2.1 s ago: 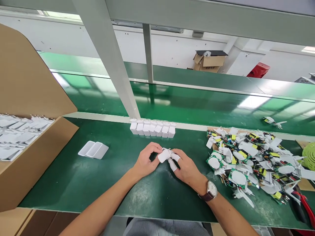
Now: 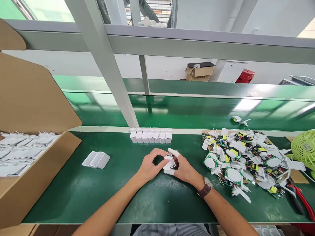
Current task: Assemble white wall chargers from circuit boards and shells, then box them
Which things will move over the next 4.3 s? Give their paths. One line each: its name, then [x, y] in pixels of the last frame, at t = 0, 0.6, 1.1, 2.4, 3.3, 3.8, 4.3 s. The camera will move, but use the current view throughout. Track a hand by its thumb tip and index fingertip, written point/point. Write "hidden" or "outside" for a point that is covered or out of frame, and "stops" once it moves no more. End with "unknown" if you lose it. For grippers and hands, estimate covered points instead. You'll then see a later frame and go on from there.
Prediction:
white wall charger: [169, 162] [172, 161] [177, 138] [171, 142] stops
bunch of white chargers: [136, 136] [136, 136] [136, 136] [140, 144] outside outside outside
left hand: [168, 161]/[166, 158] [171, 157]/[170, 156] [141, 142]/[137, 130] [136, 150]/[142, 138] [8, 164]/outside outside unknown
right hand: [165, 171]/[168, 150] [166, 172]/[169, 149] [175, 143]/[177, 131] [175, 151]/[177, 140] unknown

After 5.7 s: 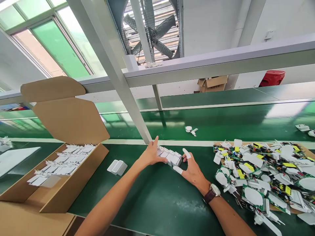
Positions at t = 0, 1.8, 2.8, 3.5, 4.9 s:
bunch of white chargers: [162, 153] [47, 174] hidden hidden hidden
circuit board with white plug: [190, 130] [190, 130] hidden [190, 156] [190, 156]
left hand: [167, 162]/[158, 136] [64, 167]/[45, 163] unknown
right hand: [177, 166]/[183, 149] [179, 172]/[185, 156] [178, 169]/[179, 151] [175, 173]/[176, 154] [179, 174]/[180, 161]

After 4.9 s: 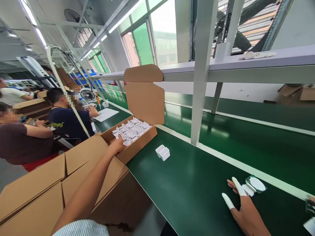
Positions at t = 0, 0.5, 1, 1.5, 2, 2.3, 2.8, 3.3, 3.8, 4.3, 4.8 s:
white charger shell: [165, 154] [165, 154] [178, 142] [208, 168] [222, 180] [222, 180] [222, 180] [216, 178] [215, 175] [216, 176] [217, 177]
circuit board with white plug: [255, 186] [251, 181] [246, 182] [237, 177] [237, 184] [233, 182] [238, 186] [238, 188] [227, 183] stops
circuit board with white plug: outside outside outside outside outside outside outside [295, 198] stops
right hand: [227, 193]/[230, 178] [242, 183]/[251, 171] [246, 193]/[243, 181] [238, 185]/[236, 170] [235, 189]/[240, 180] [235, 196]/[240, 187] [241, 200]/[245, 186] [246, 201]/[243, 182] [234, 197]/[234, 179] [232, 195]/[231, 174] [233, 193]/[233, 172]

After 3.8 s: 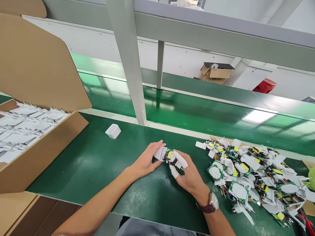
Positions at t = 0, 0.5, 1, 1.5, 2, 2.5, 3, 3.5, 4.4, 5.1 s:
white charger shell: [160, 153] [161, 154] [162, 154] [163, 154] [163, 154] [165, 158] [164, 158] [163, 156] [162, 154] [169, 157]
left hand: [162, 160]/[163, 142] [163, 160]/[165, 142] [164, 160]/[166, 142] [165, 160]/[166, 142] [165, 160]/[167, 142] [166, 165]/[169, 147] [160, 155]/[161, 141] [165, 167]/[159, 141] [160, 158]/[163, 148] [168, 167]/[161, 144]
right hand: [175, 166]/[173, 152] [173, 164]/[172, 149] [174, 163]/[173, 147] [175, 163]/[176, 146] [175, 164]/[176, 146] [170, 165]/[173, 149] [166, 165]/[162, 157] [169, 162]/[164, 154] [169, 162]/[164, 153] [174, 155]/[168, 154]

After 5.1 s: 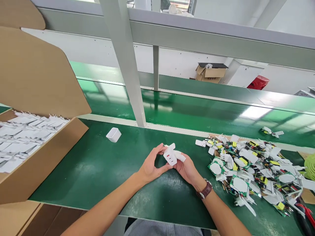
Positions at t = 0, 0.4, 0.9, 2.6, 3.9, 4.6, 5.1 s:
white charger shell: [170, 156] [169, 157] [170, 154] [151, 131] stops
white charger shell: [114, 135] [114, 135] [114, 135] [114, 133] [159, 155] stops
circuit board with white plug: [204, 143] [204, 143] [204, 143] [202, 138] [171, 166] [170, 154] [168, 154]
left hand: [170, 166]/[162, 144] [169, 167]/[162, 146] [166, 161]/[171, 157] [116, 134]/[115, 126] [163, 165]/[163, 149] [162, 159]/[161, 141] [164, 159]/[165, 143]
right hand: [175, 153]/[169, 153] [173, 155]/[166, 156] [167, 164]/[172, 146] [198, 147]/[192, 140] [180, 165]/[178, 154] [175, 162]/[173, 149] [174, 162]/[172, 150]

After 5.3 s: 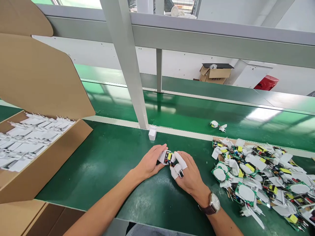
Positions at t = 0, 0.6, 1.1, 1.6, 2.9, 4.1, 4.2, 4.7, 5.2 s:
white charger shell: [163, 156] [163, 156] [164, 156] [167, 159] stops
circuit board with white plug: [217, 125] [217, 125] [217, 125] [217, 125] [192, 119] [209, 139] stops
left hand: [166, 162]/[167, 146] [166, 162]/[167, 146] [166, 162]/[167, 147] [169, 166]/[169, 146] [198, 129]/[194, 127] [168, 157]/[170, 149] [167, 156]/[169, 153] [165, 155]/[168, 153] [166, 156]/[168, 151]
right hand: [175, 166]/[174, 153] [176, 167]/[174, 153] [176, 167]/[174, 153] [171, 172]/[174, 153] [171, 166]/[169, 161] [174, 166]/[169, 160] [174, 166]/[169, 159] [172, 167]/[170, 158] [171, 166]/[167, 157]

